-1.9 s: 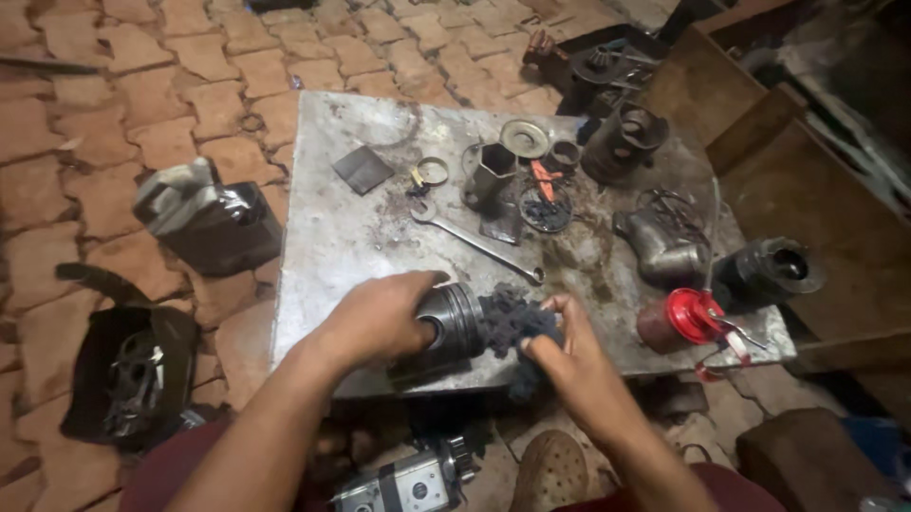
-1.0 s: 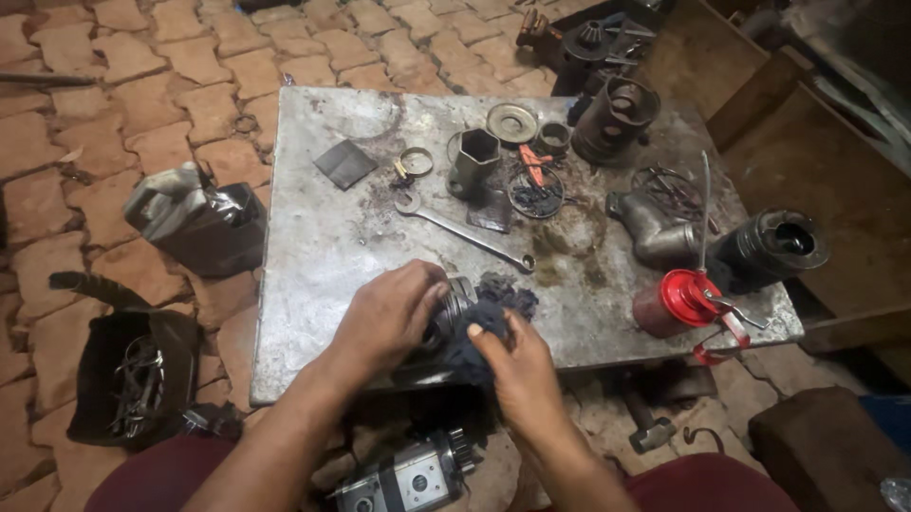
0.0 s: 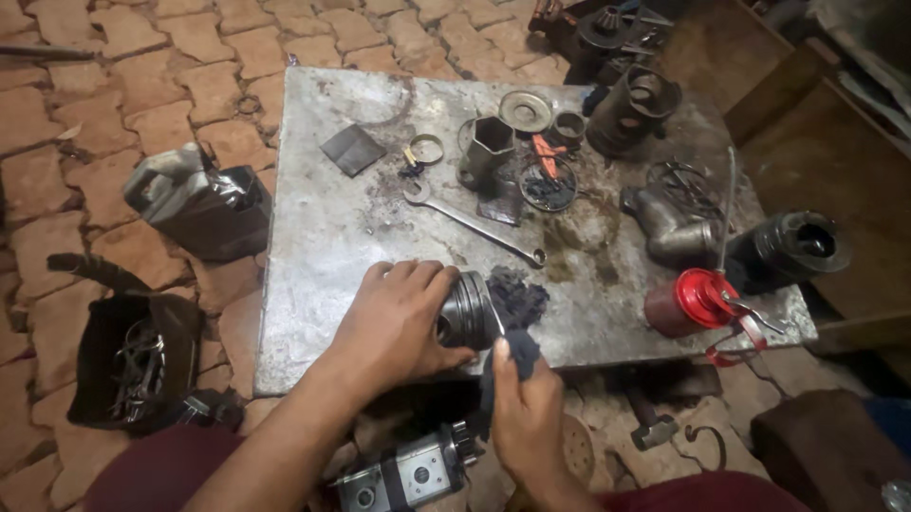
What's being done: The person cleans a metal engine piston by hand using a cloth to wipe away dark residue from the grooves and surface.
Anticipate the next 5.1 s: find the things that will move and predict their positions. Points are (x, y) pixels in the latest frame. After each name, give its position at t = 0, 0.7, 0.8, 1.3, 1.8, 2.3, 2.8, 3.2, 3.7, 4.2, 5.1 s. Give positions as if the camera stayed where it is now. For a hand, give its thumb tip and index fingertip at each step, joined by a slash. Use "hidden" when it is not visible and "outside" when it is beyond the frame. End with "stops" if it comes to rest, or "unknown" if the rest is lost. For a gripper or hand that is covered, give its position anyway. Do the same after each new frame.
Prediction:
grooved metal engine piston: (450, 313) (447, 303) (447, 304) (443, 296) (446, 301) (454, 306) (452, 316) (450, 306) (443, 306) (444, 305) (443, 296)
left hand: (463, 358)/(452, 275) (462, 349)/(442, 265) (463, 350)/(441, 270) (465, 336)/(434, 271) (465, 344)/(428, 288) (455, 359)/(453, 268) (450, 369)/(453, 275) (452, 358)/(442, 268) (451, 353)/(437, 266) (455, 355)/(437, 270) (454, 344)/(432, 262)
right hand: (504, 349)/(494, 368) (501, 345)/(482, 363) (504, 339)/(488, 368) (501, 354)/(489, 383) (494, 360)/(479, 393) (504, 360)/(489, 390) (498, 335)/(477, 363) (499, 354)/(485, 380) (505, 361)/(490, 391) (504, 358)/(489, 388) (500, 346)/(486, 375)

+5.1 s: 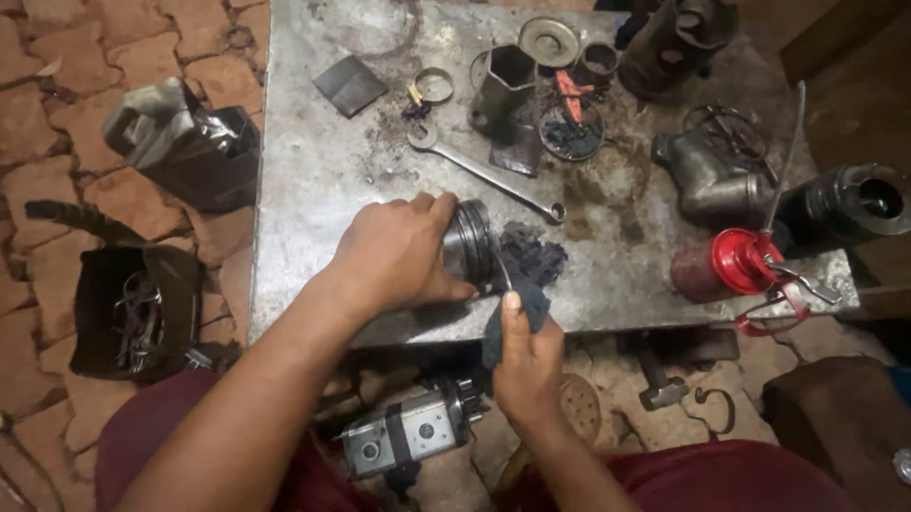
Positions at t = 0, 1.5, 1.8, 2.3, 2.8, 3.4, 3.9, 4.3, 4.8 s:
dark blue cloth wrapped around a thin metal scraper: (518, 310) (512, 308) (514, 308) (515, 301) (515, 289) (516, 277) (516, 292) (516, 271) (516, 291)
left hand: (463, 296)/(440, 206) (493, 262)/(457, 206) (493, 258)/(461, 201) (488, 257)/(459, 210) (490, 257)/(457, 210) (487, 248)/(454, 215) (485, 248)/(451, 213) (487, 240)/(453, 213) (484, 248)/(446, 217)
right hand: (513, 300)/(496, 330) (506, 298)/(491, 329) (507, 296)/(490, 325) (507, 287)/(489, 317) (506, 277)/(491, 307) (505, 271)/(490, 295) (507, 281)/(491, 307) (506, 259)/(493, 289) (504, 279)/(489, 303)

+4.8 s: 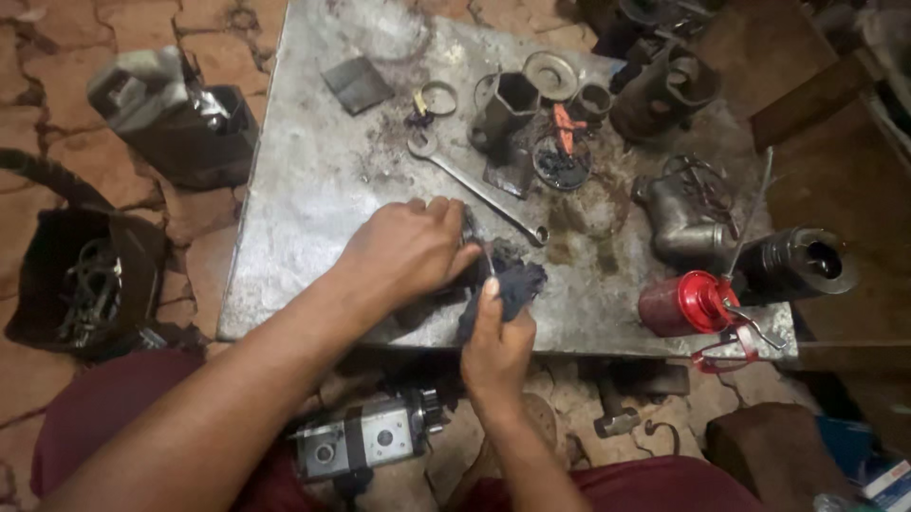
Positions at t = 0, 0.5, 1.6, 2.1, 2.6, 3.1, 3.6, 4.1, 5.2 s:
grooved metal engine piston: (441, 246) (438, 253) (447, 251) (459, 275) (459, 272) (460, 267) (458, 270) (461, 270) (461, 281)
dark blue cloth wrapped around a thin metal scraper: (501, 297) (501, 307) (503, 303) (525, 327) (509, 351) (506, 347) (499, 319) (507, 348) (509, 356)
left hand: (477, 254)/(443, 221) (461, 302)/(445, 215) (485, 263)/(447, 229) (498, 306)/(459, 230) (487, 315)/(452, 246) (490, 310)/(449, 244) (492, 287)/(454, 250) (494, 320)/(454, 240) (493, 328)/(450, 257)
right hand: (493, 285)/(474, 307) (493, 295)/(471, 322) (494, 291)/(476, 320) (520, 315)/(494, 330) (505, 334)/(482, 365) (501, 332)/(482, 349) (496, 300)/(472, 317) (504, 335)/(482, 356) (504, 342)/(484, 370)

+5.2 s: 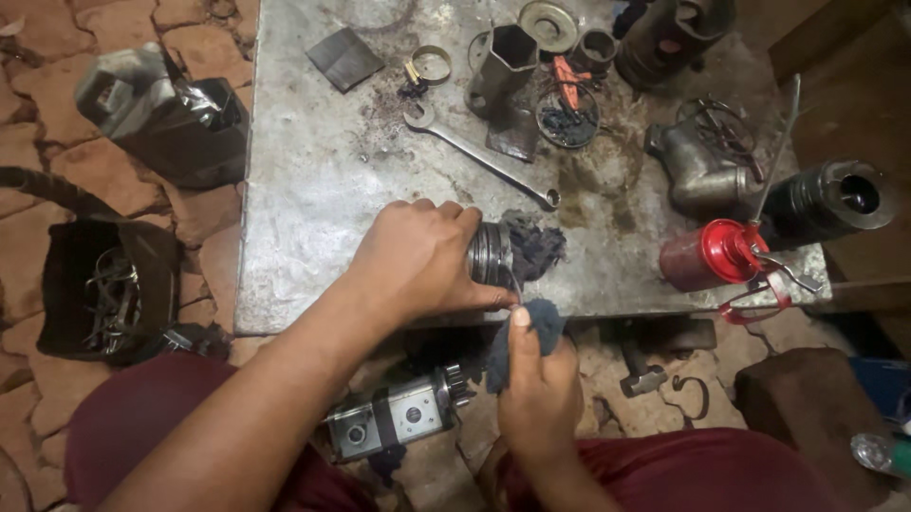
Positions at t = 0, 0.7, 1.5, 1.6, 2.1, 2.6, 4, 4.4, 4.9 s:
grooved metal engine piston: (471, 257) (470, 254) (473, 259) (481, 261) (475, 253) (470, 254) (475, 235) (477, 236) (474, 254)
dark blue cloth wrapped around a thin metal scraper: (528, 331) (520, 339) (521, 298) (529, 287) (520, 300) (529, 295) (531, 320) (515, 315) (515, 313)
left hand: (509, 304)/(457, 233) (508, 293)/(457, 231) (503, 268)/(463, 241) (503, 274)/(468, 243) (498, 284)/(466, 236) (496, 295)/(477, 226) (512, 267)/(472, 214) (512, 256)/(469, 218) (508, 286)/(471, 225)
right hand: (522, 318)/(503, 347) (514, 327)/(495, 354) (519, 280)/(494, 303) (521, 273)/(493, 304) (517, 286)/(491, 315) (538, 269)/(509, 303) (530, 307)/(507, 317) (513, 300)/(490, 326) (509, 303)/(484, 319)

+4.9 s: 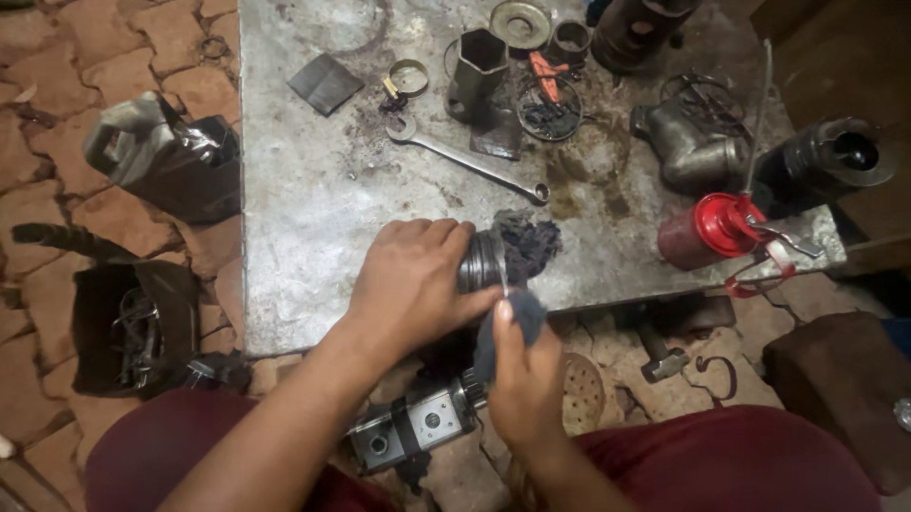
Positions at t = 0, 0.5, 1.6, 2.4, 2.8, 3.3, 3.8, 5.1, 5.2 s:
grooved metal engine piston: (465, 266) (468, 263) (466, 250) (464, 248) (464, 244) (466, 250) (466, 247) (459, 249) (458, 245)
dark blue cloth wrapped around a thin metal scraper: (512, 321) (521, 340) (519, 329) (516, 328) (520, 335) (511, 316) (521, 304) (502, 275) (504, 268)
left hand: (502, 295)/(459, 238) (507, 293)/(468, 231) (495, 300)/(462, 219) (496, 293)/(453, 225) (495, 289)/(455, 224) (498, 288)/(460, 212) (499, 287)/(459, 216) (481, 288)/(460, 207) (479, 283)/(460, 207)
right hand: (505, 311)/(483, 330) (514, 328)/(492, 349) (513, 318)/(496, 338) (511, 317)/(494, 339) (513, 325)/(496, 347) (506, 309)/(516, 273) (510, 294)/(524, 275) (493, 285)/(505, 245) (492, 282)/(504, 242)

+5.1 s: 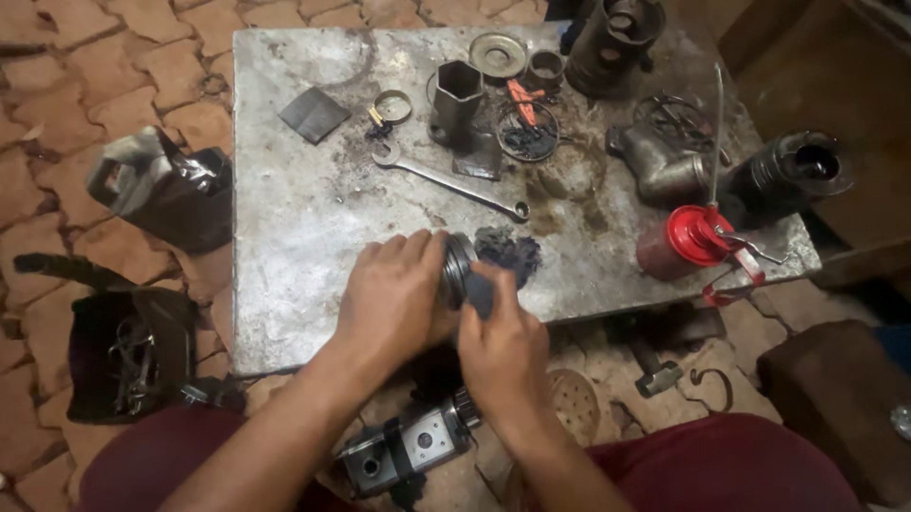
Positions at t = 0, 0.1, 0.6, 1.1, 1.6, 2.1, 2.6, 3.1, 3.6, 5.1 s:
grooved metal engine piston: (438, 272) (437, 267) (420, 292) (411, 304) (409, 299) (409, 299) (414, 291) stops
dark blue cloth wrapped around a thin metal scraper: (480, 294) (480, 287) (463, 328) (578, 287) (588, 302) (603, 320) (499, 290) (499, 342) (498, 352) (506, 301)
left hand: (461, 308)/(437, 232) (459, 303)/(438, 233) (447, 337)/(419, 255) (441, 349)/(408, 259) (441, 346)/(406, 254) (443, 337)/(405, 254) (447, 328)/(411, 241) (447, 334)/(410, 243) stops
right hand: (471, 304)/(481, 266) (469, 301)/(480, 263) (458, 335)/(468, 295) (551, 292)/(553, 256) (560, 300)/(567, 262) (575, 301)/(582, 262) (476, 291)/(474, 246) (477, 351)/(470, 309) (487, 355)/(475, 314) (494, 303)/(495, 281)

